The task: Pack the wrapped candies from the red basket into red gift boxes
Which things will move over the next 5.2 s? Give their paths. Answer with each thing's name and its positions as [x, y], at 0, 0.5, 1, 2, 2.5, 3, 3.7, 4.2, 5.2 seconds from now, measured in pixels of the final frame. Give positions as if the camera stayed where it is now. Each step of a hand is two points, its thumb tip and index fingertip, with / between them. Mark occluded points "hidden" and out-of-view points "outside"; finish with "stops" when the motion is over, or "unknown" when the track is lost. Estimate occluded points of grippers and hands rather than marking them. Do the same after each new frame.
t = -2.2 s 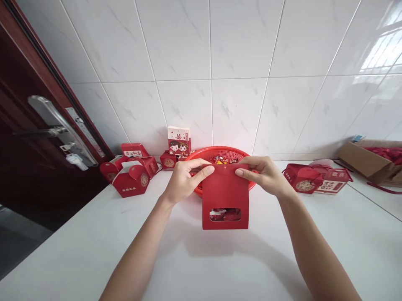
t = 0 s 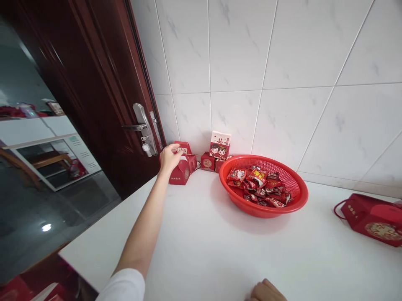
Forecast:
red gift box with white interior: [179, 171] [180, 170] [197, 180] [256, 233] [258, 231] [252, 247] [255, 250] [251, 247] [251, 243]
left hand: [183, 152]/[183, 147] [173, 163]/[173, 164] [194, 154]/[196, 160] [246, 220]/[250, 208] [232, 233]/[249, 202] [230, 253]/[246, 215] [238, 248]/[251, 209] [235, 235]/[246, 210] [249, 214]/[249, 203]

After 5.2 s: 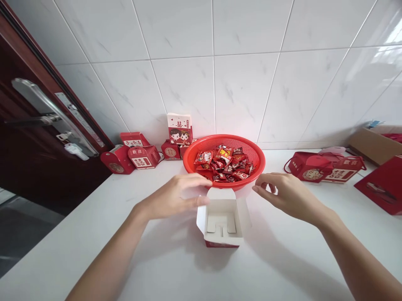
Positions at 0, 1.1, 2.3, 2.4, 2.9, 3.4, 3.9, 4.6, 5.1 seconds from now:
bunch of red and white wrapped candies: hidden hidden hidden hidden hidden hidden [225, 152] [235, 148] [235, 148]
left hand: [213, 199]/[214, 186] [213, 159]/[219, 155] [220, 175]/[220, 171] [219, 174]/[219, 171] [212, 178]/[220, 173] [223, 164]/[225, 159] [227, 162]/[224, 159] [233, 178]/[232, 173] [224, 164]/[223, 164]
right hand: [256, 186]/[259, 195] [245, 220]/[252, 223] [243, 220]/[253, 221] [243, 220]/[253, 221] [243, 220]/[254, 222] [245, 202]/[251, 204] [229, 155]/[228, 151] [239, 148]/[239, 146] [239, 147]/[239, 146]

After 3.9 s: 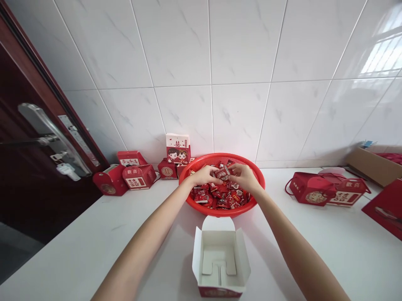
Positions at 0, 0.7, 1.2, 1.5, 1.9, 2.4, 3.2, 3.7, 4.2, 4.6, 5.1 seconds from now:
bunch of red and white wrapped candies: [224, 173] [234, 169] [234, 169] [234, 169] [235, 169] [238, 169] [228, 171] [235, 170] [233, 171] [236, 169] [232, 170]
left hand: [226, 184]/[223, 179] [233, 201]/[231, 195] [223, 185]/[222, 185] [229, 178]/[223, 182] [228, 175]/[225, 180] unknown
right hand: [228, 177]/[226, 172] [238, 169]/[238, 167] [238, 168]/[238, 167] [238, 168]/[238, 167] [238, 168]/[238, 167] [241, 166]/[240, 166] [229, 171]/[231, 172] [238, 168]/[243, 171] [236, 167]/[240, 172] [235, 163]/[237, 168] [231, 175]/[232, 169]

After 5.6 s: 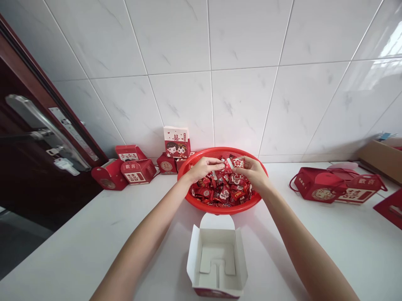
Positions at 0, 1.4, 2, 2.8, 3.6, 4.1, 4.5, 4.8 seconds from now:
left hand: [227, 167]/[227, 167] [230, 174]/[229, 164] [231, 170]/[228, 173] [230, 189]/[228, 186] [224, 167]/[219, 156] [228, 169]/[226, 159] [227, 168]/[223, 164] [227, 168]/[224, 165]
right hand: [231, 169]/[233, 162] [231, 165]/[233, 161] [232, 165]/[233, 160] [237, 161]/[240, 158] [237, 161]/[239, 157] [234, 162]/[237, 156] stops

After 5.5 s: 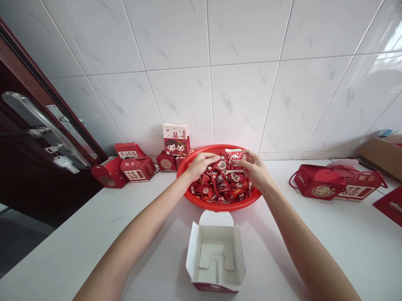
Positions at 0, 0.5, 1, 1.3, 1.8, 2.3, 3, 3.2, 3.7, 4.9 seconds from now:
bunch of red and white wrapped candies: [233, 161] [232, 161] [231, 163] [230, 164] [228, 161] [222, 157] [223, 157] [223, 157] [223, 156] [229, 157]
left hand: [224, 158]/[222, 161] [224, 157]/[221, 161] [225, 158]/[220, 164] [225, 156]/[222, 162] [223, 156]/[221, 159] [217, 150]/[215, 152] [217, 150]/[216, 153] [217, 151]/[216, 153] [217, 150]/[215, 152] [224, 158]/[222, 156]
right hand: [234, 160]/[235, 155] [234, 160]/[236, 154] [232, 164]/[232, 157] [231, 164]/[231, 157] [234, 159]/[234, 156] [236, 161]/[239, 153] [233, 160]/[238, 156] [235, 161]/[237, 156] [234, 161]/[236, 150] [231, 159]/[229, 160]

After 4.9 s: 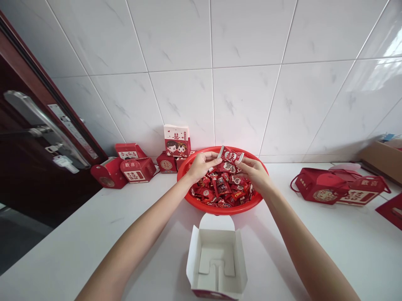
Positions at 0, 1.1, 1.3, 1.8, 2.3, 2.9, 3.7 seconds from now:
left hand: [225, 160]/[223, 158] [214, 150]/[213, 154] [212, 150]/[212, 155] [201, 183]/[210, 180] [215, 170]/[214, 164] [212, 166]/[211, 159] [211, 159]/[207, 161]

